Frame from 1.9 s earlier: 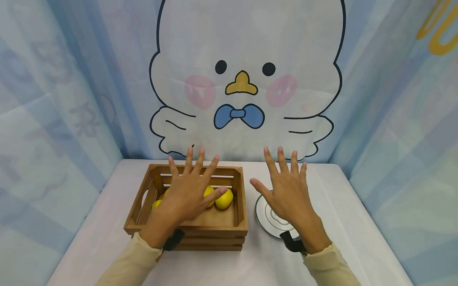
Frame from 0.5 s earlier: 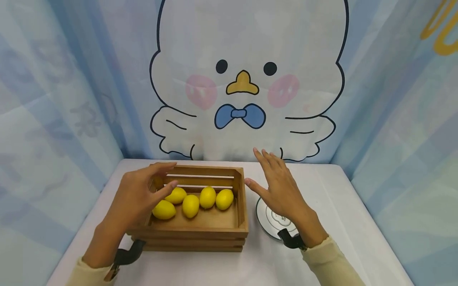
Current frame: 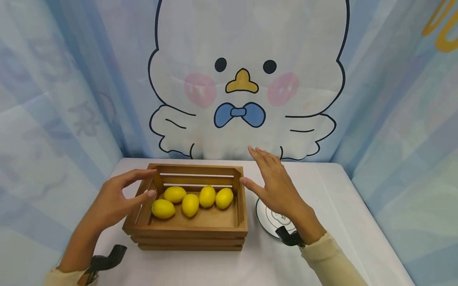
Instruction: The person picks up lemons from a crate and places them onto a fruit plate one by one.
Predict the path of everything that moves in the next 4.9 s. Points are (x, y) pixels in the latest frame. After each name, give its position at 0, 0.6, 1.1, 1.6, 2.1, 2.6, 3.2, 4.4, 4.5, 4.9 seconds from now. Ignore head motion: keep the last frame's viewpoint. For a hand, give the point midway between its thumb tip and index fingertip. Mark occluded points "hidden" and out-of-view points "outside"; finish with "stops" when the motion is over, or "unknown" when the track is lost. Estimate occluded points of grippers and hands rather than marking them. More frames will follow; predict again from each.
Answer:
left hand: (158, 181) (149, 184) stops

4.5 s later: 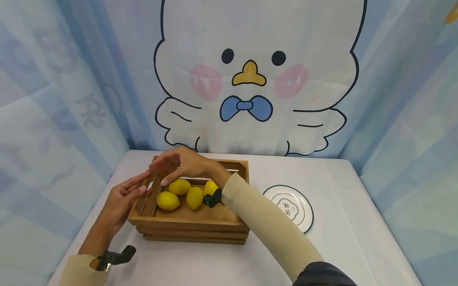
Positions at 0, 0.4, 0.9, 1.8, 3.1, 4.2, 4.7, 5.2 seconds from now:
right hand: (160, 174) (160, 180) (161, 188) (162, 195) (166, 201) (167, 198) (166, 197) (164, 193)

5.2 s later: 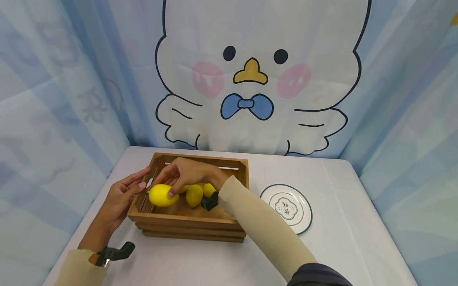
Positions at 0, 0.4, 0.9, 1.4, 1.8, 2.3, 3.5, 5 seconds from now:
yellow lemon: (163, 195) (162, 190) (161, 182) (164, 175) (171, 170) (189, 167) (236, 164) (280, 179)
right hand: (163, 190) (163, 184) (164, 175) (167, 168) (174, 164) (192, 160) (239, 160) (284, 176)

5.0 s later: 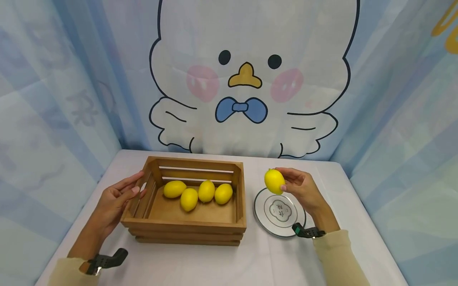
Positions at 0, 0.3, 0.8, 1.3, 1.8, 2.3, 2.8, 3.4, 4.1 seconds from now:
yellow lemon: (275, 181) (279, 185) (282, 190) (281, 193) (280, 192) (279, 192) stops
right hand: (278, 178) (282, 181) (284, 186) (282, 189) (282, 187) (282, 187) (280, 188) stops

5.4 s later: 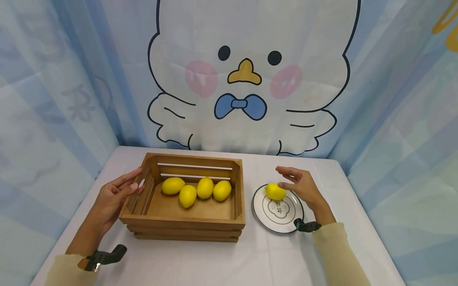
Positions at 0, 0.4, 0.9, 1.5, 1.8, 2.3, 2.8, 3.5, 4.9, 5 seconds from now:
right hand: (278, 175) (276, 168) (267, 160) (253, 150) (245, 146) (231, 143) (216, 139) (190, 139) (164, 169) (164, 171)

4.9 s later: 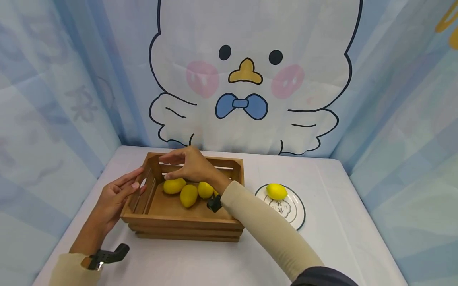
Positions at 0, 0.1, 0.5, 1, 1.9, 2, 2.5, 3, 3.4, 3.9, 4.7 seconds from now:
yellow lemon: (174, 186) (174, 186) (174, 186) (174, 186) (171, 187) (171, 187) (169, 190) (166, 192) (165, 195) (163, 198) (158, 200)
right hand: (165, 169) (165, 170) (167, 177) (170, 182) (172, 185) (172, 186) (169, 187) (167, 190) (166, 193) (163, 195) (160, 196)

